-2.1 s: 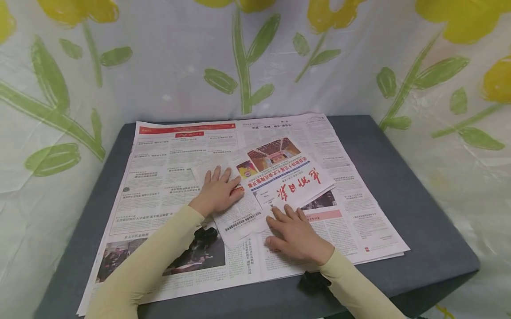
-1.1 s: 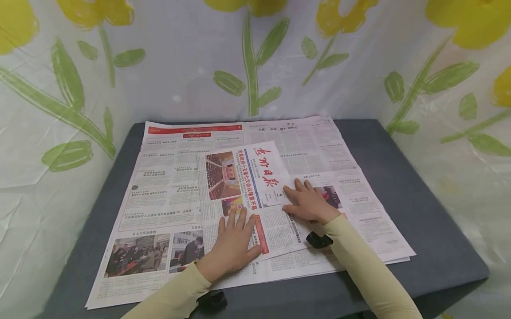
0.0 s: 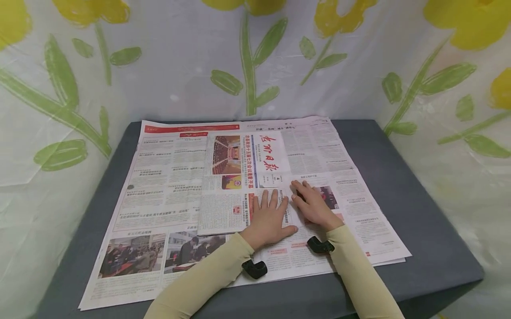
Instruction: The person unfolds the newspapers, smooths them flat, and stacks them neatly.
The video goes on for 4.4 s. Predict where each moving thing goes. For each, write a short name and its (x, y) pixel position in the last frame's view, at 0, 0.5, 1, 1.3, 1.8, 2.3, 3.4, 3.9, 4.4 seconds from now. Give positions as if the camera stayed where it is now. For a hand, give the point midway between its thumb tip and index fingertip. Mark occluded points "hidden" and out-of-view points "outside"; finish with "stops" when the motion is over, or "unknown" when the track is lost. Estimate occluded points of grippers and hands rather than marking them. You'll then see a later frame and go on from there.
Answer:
newspaper with red masthead and orange page: (248, 179) (247, 180) (248, 180) (248, 179) (248, 179) (250, 177) (203, 176) (202, 182) (215, 184)
left hand: (287, 210) (286, 209) (283, 206) (282, 202) (273, 194) (228, 168) unknown
right hand: (288, 188) (287, 188) (289, 186) (290, 186) (290, 185) (292, 183) (277, 203) (282, 202) (294, 205)

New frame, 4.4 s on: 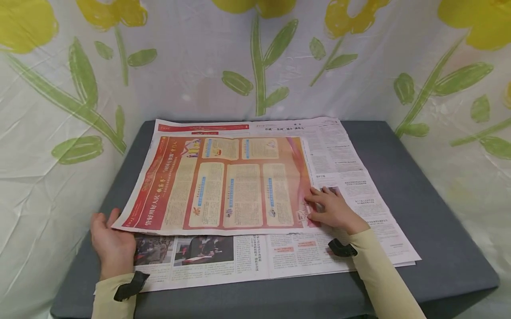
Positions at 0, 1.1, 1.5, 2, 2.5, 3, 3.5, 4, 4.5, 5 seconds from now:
newspaper with red masthead and orange page: (224, 182) (230, 183) (236, 183) (248, 178) (250, 178) (270, 203) (278, 195) (273, 188) stops
left hand: (92, 211) (235, 221) (232, 211) (236, 193) (243, 197) (244, 211) (248, 190) (245, 181) (222, 192) (209, 229)
right hand: (301, 205) (269, 201) (273, 209) (271, 224) (271, 228) (263, 244) (236, 247) (222, 243) (220, 248) unknown

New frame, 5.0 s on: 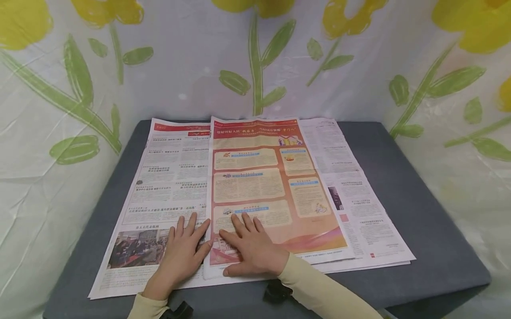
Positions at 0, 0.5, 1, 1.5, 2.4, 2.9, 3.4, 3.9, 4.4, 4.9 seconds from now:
newspaper with red masthead and orange page: (270, 188) (270, 188) (270, 188) (270, 188) (313, 186) (319, 185) stops

